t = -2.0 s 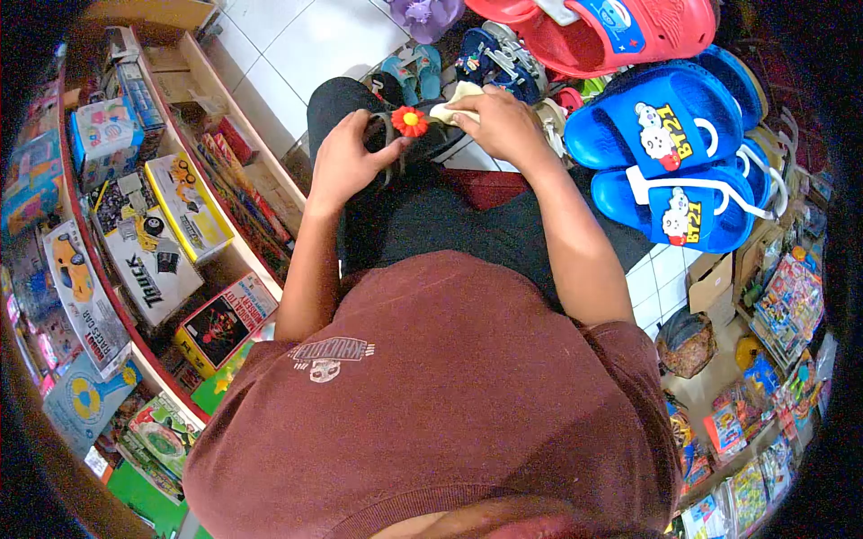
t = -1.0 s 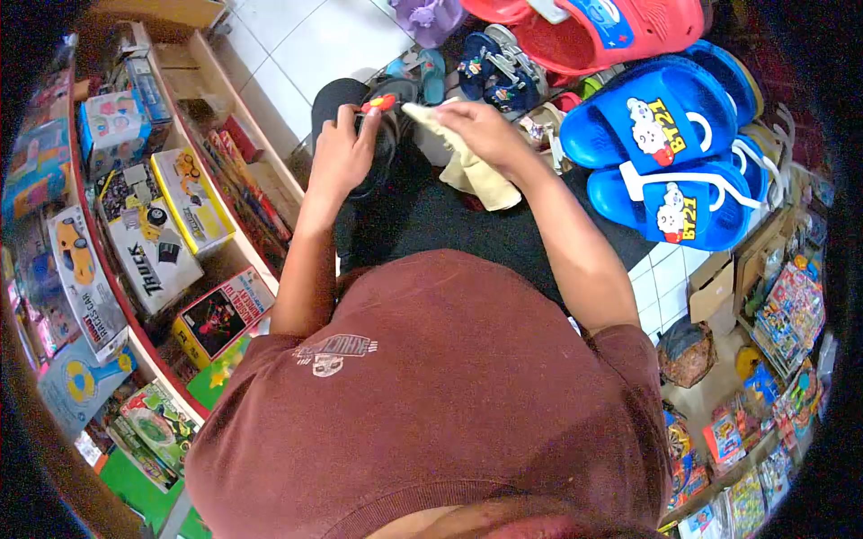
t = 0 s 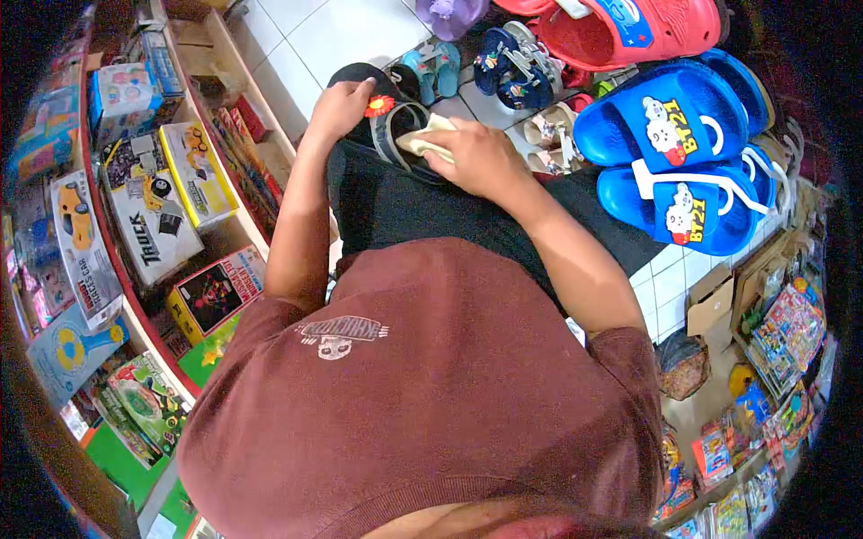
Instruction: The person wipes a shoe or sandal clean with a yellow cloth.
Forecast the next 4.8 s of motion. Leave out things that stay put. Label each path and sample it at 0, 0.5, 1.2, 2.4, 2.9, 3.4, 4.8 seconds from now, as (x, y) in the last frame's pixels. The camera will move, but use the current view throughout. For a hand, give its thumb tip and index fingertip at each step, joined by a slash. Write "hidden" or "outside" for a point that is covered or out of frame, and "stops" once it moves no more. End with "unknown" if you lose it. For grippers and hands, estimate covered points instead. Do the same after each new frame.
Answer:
black sandal with red flower: (388, 129) (384, 130) (411, 138) (426, 154) (421, 148) (434, 151) (406, 144)
pale yellow cloth: (431, 139) (492, 147) (502, 184) (481, 235) (471, 204) (519, 193) (442, 165)
left hand: (373, 80)/(366, 98) (367, 87)/(363, 100) (380, 89)/(378, 98) (404, 108)/(401, 103) (397, 109)/(400, 105) (393, 107)/(396, 103) (396, 91)/(394, 93)
right hand: (431, 158)/(426, 138) (411, 129)/(411, 125) (465, 153)/(466, 154) (429, 201)/(437, 197) (441, 141)/(429, 154) (541, 125)/(514, 134) (429, 158)/(428, 144)

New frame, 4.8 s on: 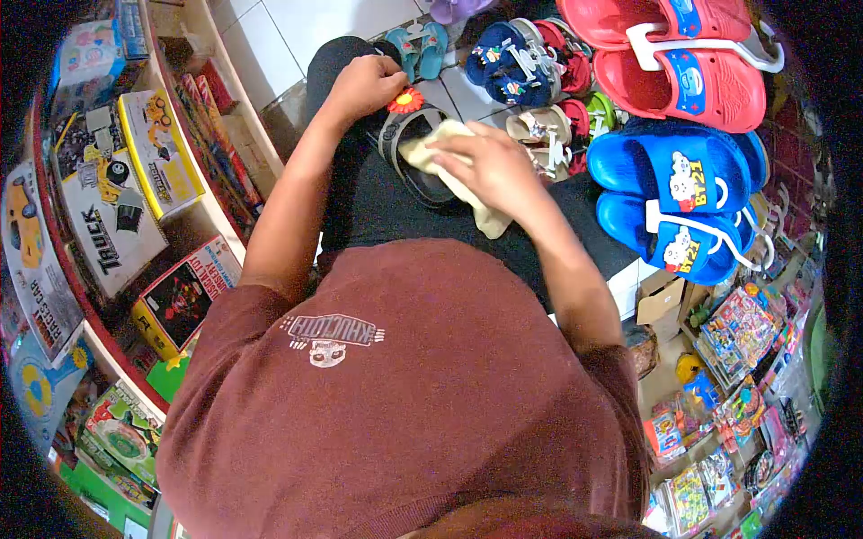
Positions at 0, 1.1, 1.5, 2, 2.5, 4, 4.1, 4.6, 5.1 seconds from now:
black sandal with red flower: (405, 135) (407, 128) (404, 131) (395, 131) (377, 78) (394, 130) (390, 146) (399, 155) (396, 139)
pale yellow cloth: (456, 168) (476, 193) (472, 192) (514, 200) (376, 144) (413, 176) (420, 193) (440, 218) (429, 191)
left hand: (404, 76)/(398, 77) (373, 66)/(402, 61) (349, 35)/(391, 40) (346, 17)/(370, 62) (357, 43)/(370, 80) (391, 95)/(368, 97) (380, 100)/(359, 102) (388, 104)/(364, 104) (393, 96)/(367, 97)
right hand: (444, 159)/(441, 142) (466, 165)/(450, 166) (467, 156)/(448, 162) (526, 139)/(496, 136) (383, 187)/(374, 118) (424, 205)/(409, 159) (436, 221)/(415, 177) (456, 243)/(436, 202) (441, 220)/(429, 178)

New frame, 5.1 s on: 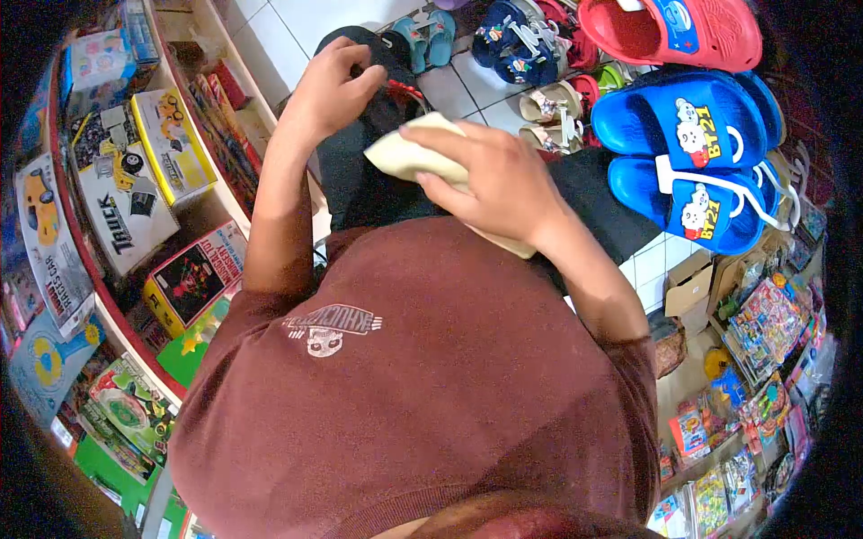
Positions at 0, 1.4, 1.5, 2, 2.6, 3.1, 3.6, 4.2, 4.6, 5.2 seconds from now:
black sandal with red flower: (388, 110) (409, 140) (409, 139) (386, 94) (470, 123) (407, 109) (377, 91) (407, 156) (387, 66) (424, 113)
pale yellow cloth: (415, 152) (468, 209) (475, 209) (425, 138) (561, 110) (452, 63) (429, 137) (412, 47) (408, 115) (478, 66)
left hand: (380, 68)/(358, 73) (414, 71)/(381, 92) (409, 64)/(380, 87) (384, 35)/(374, 70) (457, 83)/(455, 90) (395, 2)/(442, 16) (343, 7)/(373, 25) outside/(401, 10) (319, 7)/(390, 28) (425, 26)/(420, 41)
right hand: (429, 181)/(415, 140) (477, 228)/(451, 207) (482, 222)/(458, 203) (424, 181)/(414, 113) (534, 123)/(575, 63) (428, 105)/(472, 23) (436, 180)/(430, 118) (430, 123)/(402, 45) (425, 187)/(398, 130) (499, 29)/(464, 31)

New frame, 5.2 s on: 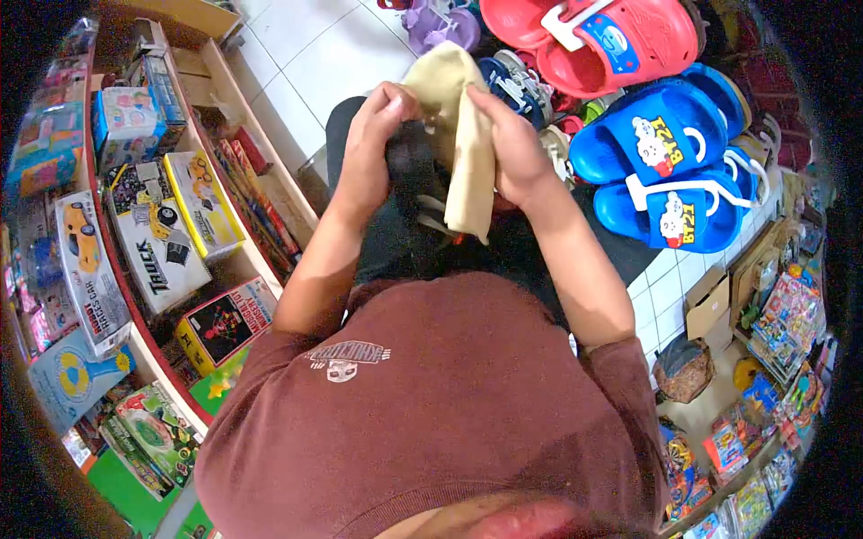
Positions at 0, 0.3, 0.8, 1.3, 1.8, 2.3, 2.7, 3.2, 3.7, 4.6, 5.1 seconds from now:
black sandal with red flower: (414, 175) (422, 192) (444, 195) (452, 191) (445, 193) (417, 182) (384, 146) (388, 122) (379, 131) (360, 176) (356, 175)
pale yellow cloth: (458, 128) (474, 127) (467, 139) (467, 138) (479, 149) (481, 130) (415, 131) (417, 156) (440, 120) (424, 149) (397, 174)
left hand: (406, 103)/(405, 115) (429, 209)/(404, 132) (455, 216)/(438, 113) (459, 211)/(398, 149) (434, 213)/(394, 156) (404, 148)/(403, 108) (414, 150)/(415, 99) (368, 101)/(380, 72) (342, 75)/(348, 95) (329, 168)/(334, 134) (329, 119)/(339, 127)
right hand: (470, 94)/(444, 99) (516, 93)/(476, 87) (478, 168)/(466, 142) (488, 159)/(480, 130) (489, 122)/(461, 125) (536, 91)/(481, 82) (407, 181)/(409, 106) (423, 130)/(422, 119) (459, 101)/(433, 89) (435, 142)/(409, 132) (399, 166)/(382, 161)

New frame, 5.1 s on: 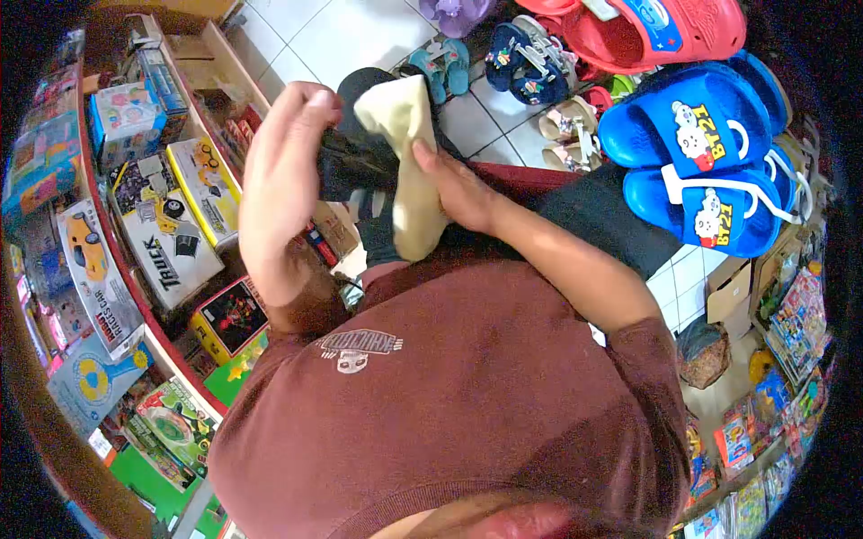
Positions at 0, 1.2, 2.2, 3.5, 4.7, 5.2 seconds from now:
black sandal with red flower: (359, 164) (357, 175) (361, 165) (365, 135) (400, 196) (401, 176)
pale yellow cloth: (409, 155) (400, 165) (420, 179) (411, 108) (419, 154) (433, 192)
left hand: (323, 105)/(337, 111) (292, 180)/(343, 56) (277, 117)/(353, 58) (313, 68)/(330, 90) (401, 85)/(394, 112) (404, 87)/(393, 104)
right hand: (409, 148)/(393, 139) (400, 170)/(389, 138) (400, 167)/(399, 128) (414, 151)/(417, 82) (424, 188)/(416, 144) (470, 244)/(439, 209)

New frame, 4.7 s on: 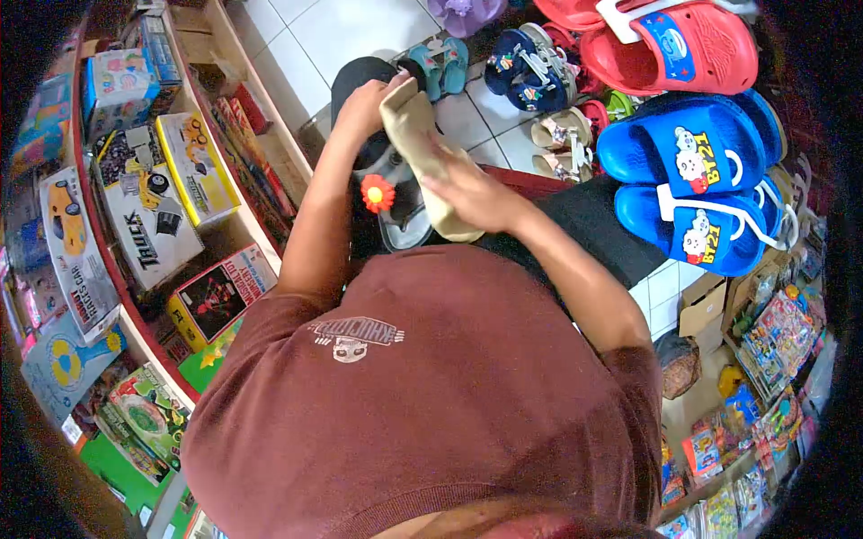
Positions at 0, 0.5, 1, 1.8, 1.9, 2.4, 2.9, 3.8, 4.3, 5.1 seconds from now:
black sandal with red flower: (391, 189) (393, 168) (403, 159) (402, 168) (403, 168) (408, 165) (409, 149) (440, 122) (420, 117) (401, 94)
pale yellow cloth: (421, 148) (431, 187) (413, 191) (425, 207) (429, 205) (430, 208) (486, 138) (520, 108) (460, 140) (516, 151)
left hand: (405, 77)/(394, 104) (408, 80)/(393, 96) (408, 87)/(401, 84) (409, 77)/(392, 102) (410, 77)/(394, 102) (420, 84)/(400, 99) (355, 95)/(344, 105) (444, 122)/(414, 98) (436, 126)/(414, 93) (411, 90)/(371, 75)
right hand: (423, 183)/(418, 138) (463, 243)/(436, 205) (442, 213)/(413, 187) (450, 250)/(423, 223) (456, 246)/(429, 220) (451, 244)/(423, 220) (479, 142)/(477, 136) (520, 135)/(526, 109) (471, 175)/(459, 147) (519, 148)/(521, 132)

